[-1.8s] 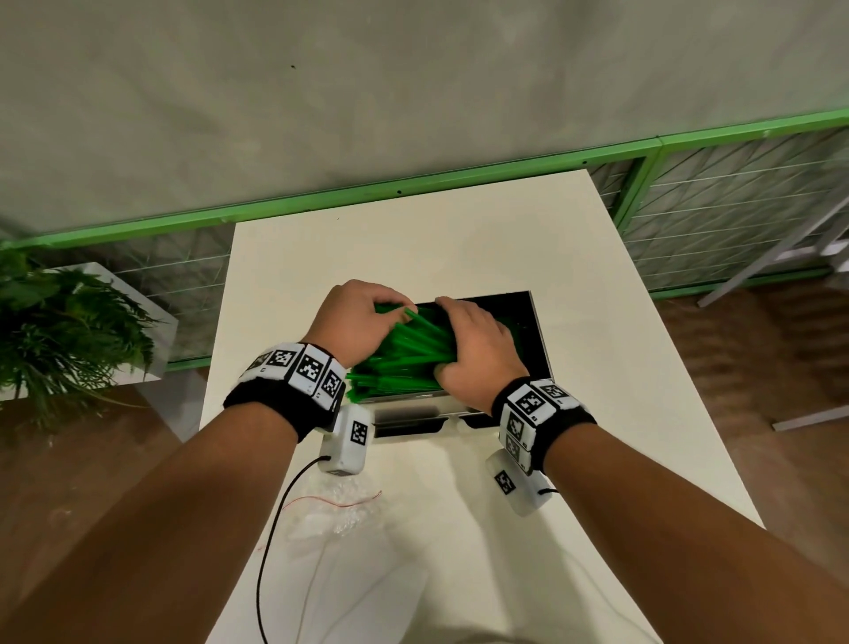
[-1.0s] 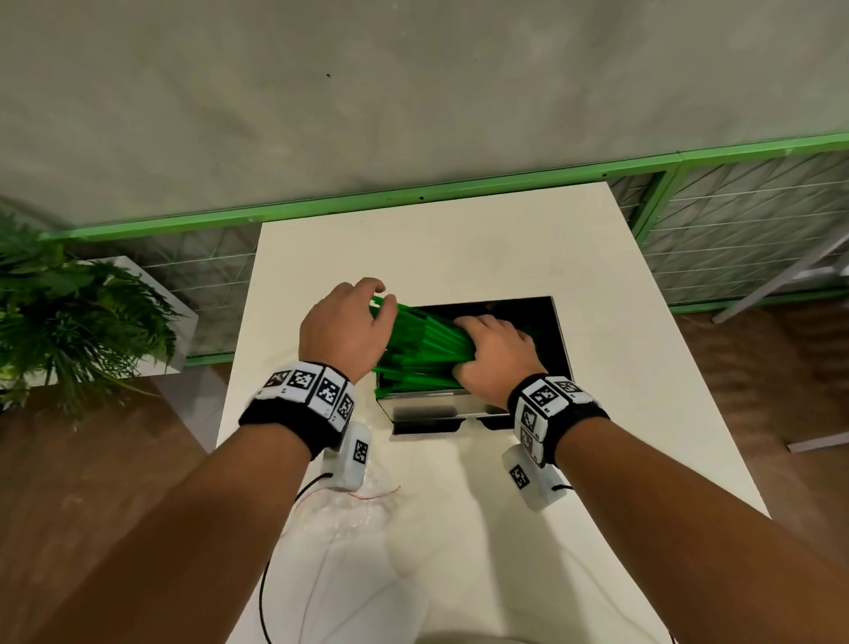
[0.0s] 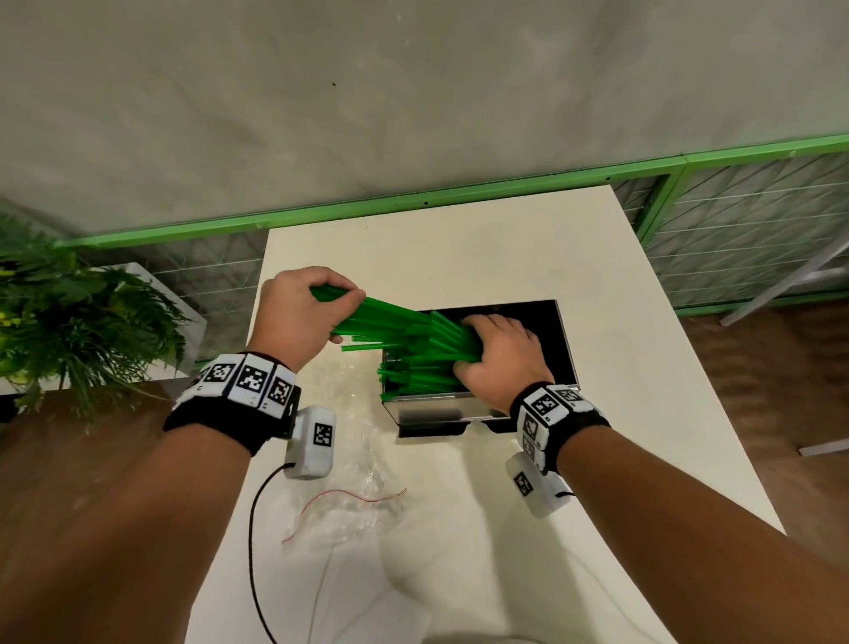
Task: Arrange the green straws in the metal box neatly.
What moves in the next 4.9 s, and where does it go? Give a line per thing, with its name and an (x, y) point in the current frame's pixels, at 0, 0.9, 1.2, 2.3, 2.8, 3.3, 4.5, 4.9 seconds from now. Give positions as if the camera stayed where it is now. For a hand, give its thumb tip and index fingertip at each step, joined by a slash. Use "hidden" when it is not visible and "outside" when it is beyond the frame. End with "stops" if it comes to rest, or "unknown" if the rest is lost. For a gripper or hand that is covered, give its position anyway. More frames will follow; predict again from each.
bunch of green straws: (398, 325) (279, 320) (263, 313) (435, 309) (448, 316) (447, 322) (481, 349) (481, 349)
left hand: (360, 293)/(356, 292) (247, 274)/(243, 271) (219, 269)/(213, 265) (375, 257)/(368, 257) (377, 279)/(373, 284) (395, 302)/(397, 302) (420, 311)/(395, 280) (448, 336)/(424, 300)
right hand: (458, 362)/(464, 322) (454, 365)/(456, 326) (453, 363)/(456, 327) (646, 334)/(640, 305) (450, 378)/(465, 283) (475, 362)/(475, 307) (549, 311)/(542, 290) (603, 304)/(586, 304)

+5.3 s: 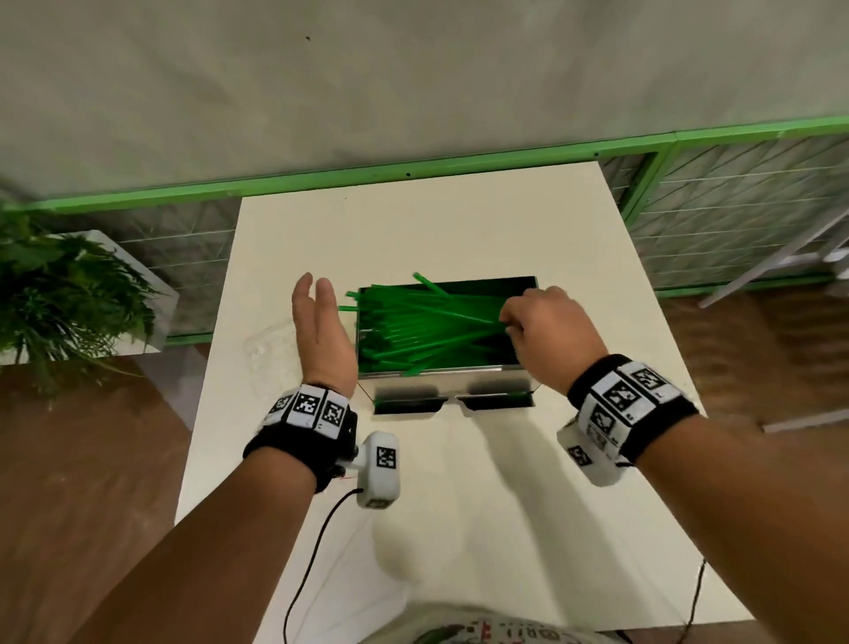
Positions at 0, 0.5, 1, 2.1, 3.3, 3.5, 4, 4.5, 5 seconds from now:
bunch of green straws: (431, 327) (405, 336) (395, 337) (415, 328) (406, 329) (402, 332) (247, 307) (362, 307) (449, 317)
left hand: (322, 283)/(313, 274) (388, 286)/(389, 275) (355, 365)/(360, 343) (362, 353)/(360, 339) (370, 321)/(360, 308) (351, 318)/(353, 321) (159, 279)/(162, 281) (298, 283)/(303, 279) (448, 360)/(427, 285)
right hand: (519, 330)/(507, 325) (464, 352)/(457, 302) (433, 368)/(458, 283) (454, 357)/(466, 293) (446, 352)/(448, 299) (451, 346)/(443, 308) (453, 348)/(443, 307) (539, 340)/(517, 300) (460, 394)/(456, 359)

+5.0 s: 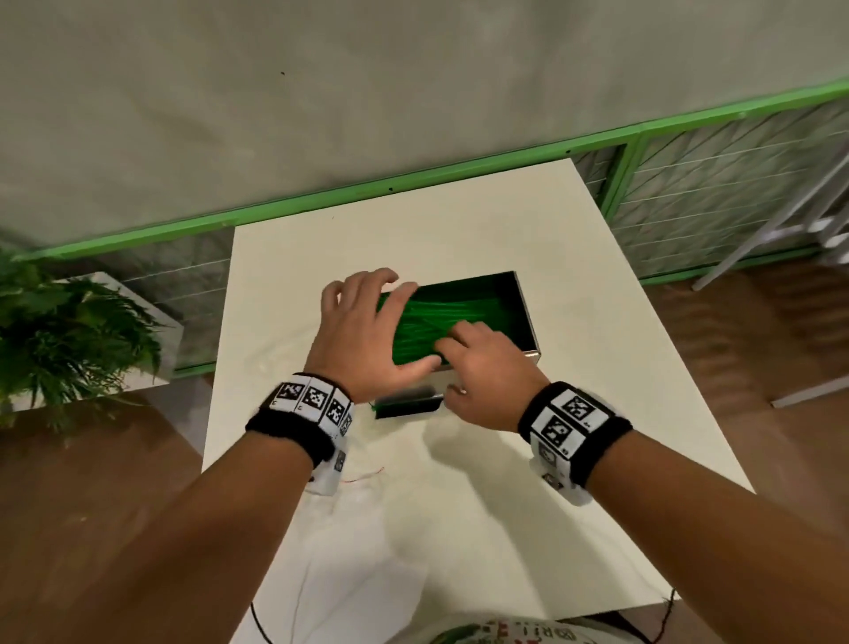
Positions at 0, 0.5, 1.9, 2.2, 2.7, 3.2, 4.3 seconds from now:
left hand: (437, 356)/(411, 289) (443, 381)/(423, 308) (437, 378)/(414, 307) (402, 328)/(380, 284) (362, 335)/(358, 324) (349, 311)/(345, 310) (443, 379)/(406, 292)
right hand: (452, 389)/(447, 356) (446, 379)/(444, 350) (444, 383)/(434, 363) (426, 386)/(432, 307) (425, 389)/(434, 317) (422, 388)/(436, 315) (447, 395)/(453, 349)

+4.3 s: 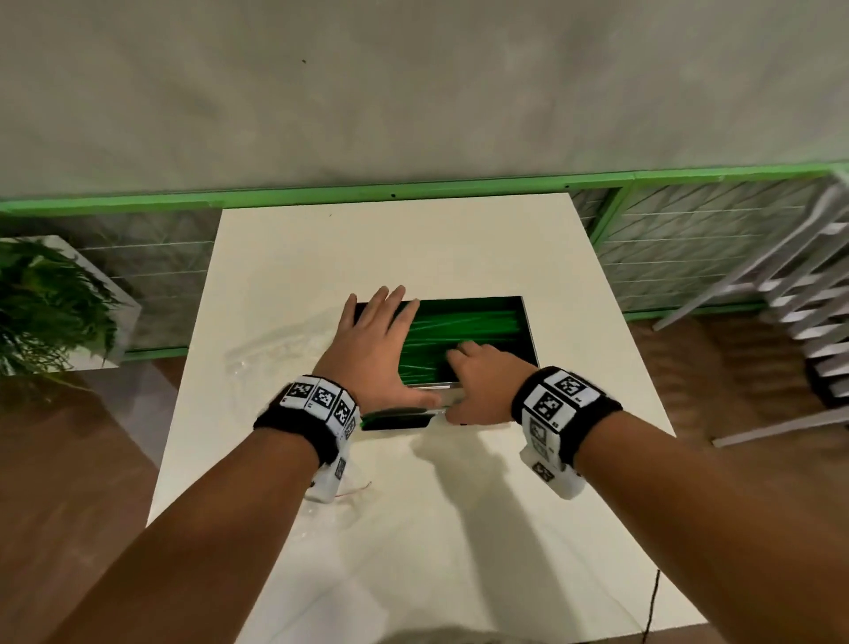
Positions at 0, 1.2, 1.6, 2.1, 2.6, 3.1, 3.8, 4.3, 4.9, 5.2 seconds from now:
bunch of green straws: (451, 332) (435, 320) (435, 325) (433, 324) (442, 325) (432, 336) (426, 340) (435, 343) stops
clear plastic bag: (272, 368) (272, 368) (272, 368) (272, 368) (272, 368) (272, 368) (272, 368) (272, 368) (272, 368) (222, 433)
left hand: (447, 398)/(412, 304) (441, 391)/(409, 305) (439, 390)/(411, 305) (439, 390)/(414, 308) (438, 390)/(414, 309) (440, 392)/(413, 306) (443, 377)/(407, 297) (335, 387)/(342, 385) (358, 417)/(348, 422) (316, 450)/(310, 449)
right hand: (446, 414)/(453, 366) (438, 410)/(420, 335) (444, 412)/(419, 341) (441, 405)/(423, 357) (438, 404)/(422, 343) (424, 397)/(438, 364) (450, 362)/(441, 369) (452, 403)/(445, 405) (496, 390)/(479, 374) (487, 394)/(474, 375)

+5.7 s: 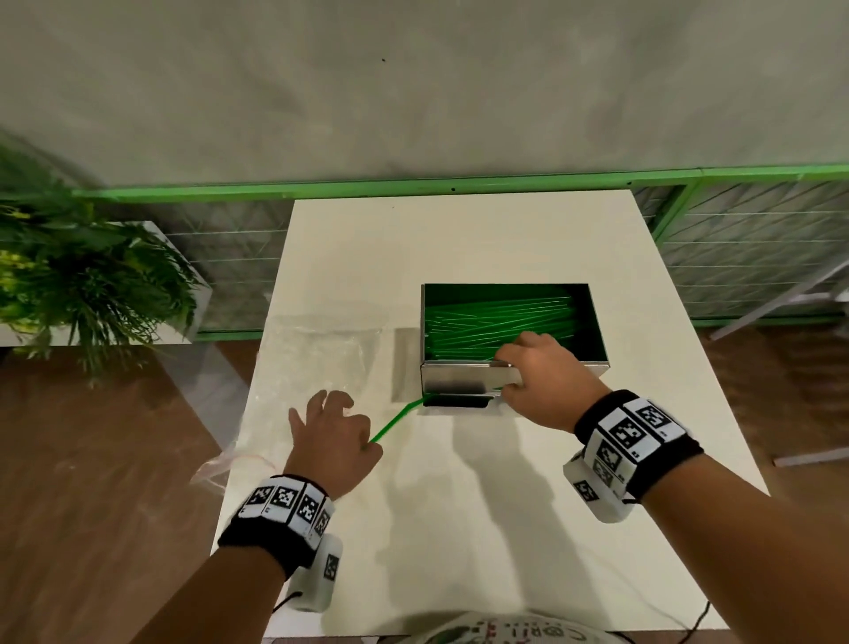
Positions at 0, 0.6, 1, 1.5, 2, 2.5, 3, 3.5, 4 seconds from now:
single green straw: (394, 421) (344, 431) (406, 367) hidden hidden hidden hidden hidden hidden
left hand: (372, 452)/(362, 458) (289, 473)/(261, 484) (367, 380)/(360, 395) (464, 310)/(462, 274) (445, 308)/(455, 270) (452, 317)/(460, 277) (420, 300)/(428, 271) (420, 300)/(432, 275) (421, 299)/(433, 278)
right hand: (507, 388)/(499, 369) (396, 448)/(377, 415) (458, 359)/(462, 311) (494, 363)/(533, 372) (513, 327)/(492, 309) (523, 321)/(507, 318) (494, 347)/(507, 369) (474, 341)/(483, 329) (486, 343)/(502, 351)

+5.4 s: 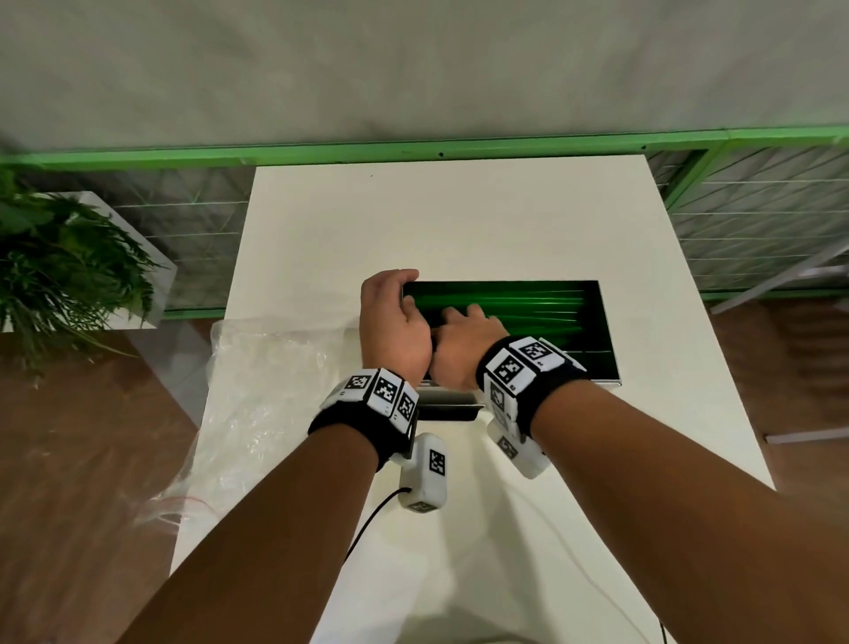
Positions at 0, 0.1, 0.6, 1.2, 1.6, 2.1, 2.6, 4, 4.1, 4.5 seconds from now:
bunch of green straws: (511, 316) (512, 316) (519, 319) (517, 321) (486, 311) (475, 326) (456, 312) (457, 308) (457, 323) (476, 333)
left hand: (398, 301)/(414, 273) (398, 301)/(414, 273) (398, 300)/(414, 274) (400, 297)/(415, 274) (408, 282)/(414, 269) (404, 290)/(414, 275) (403, 273)/(414, 274) stops
right hand: (427, 362)/(425, 344) (423, 363)/(426, 342) (426, 355)/(441, 350) (432, 363)/(434, 368) (460, 349)/(456, 342) (485, 356)/(478, 350) (459, 326)/(460, 322) (487, 322)/(470, 324) (489, 346)/(475, 340) (552, 340)/(507, 349)

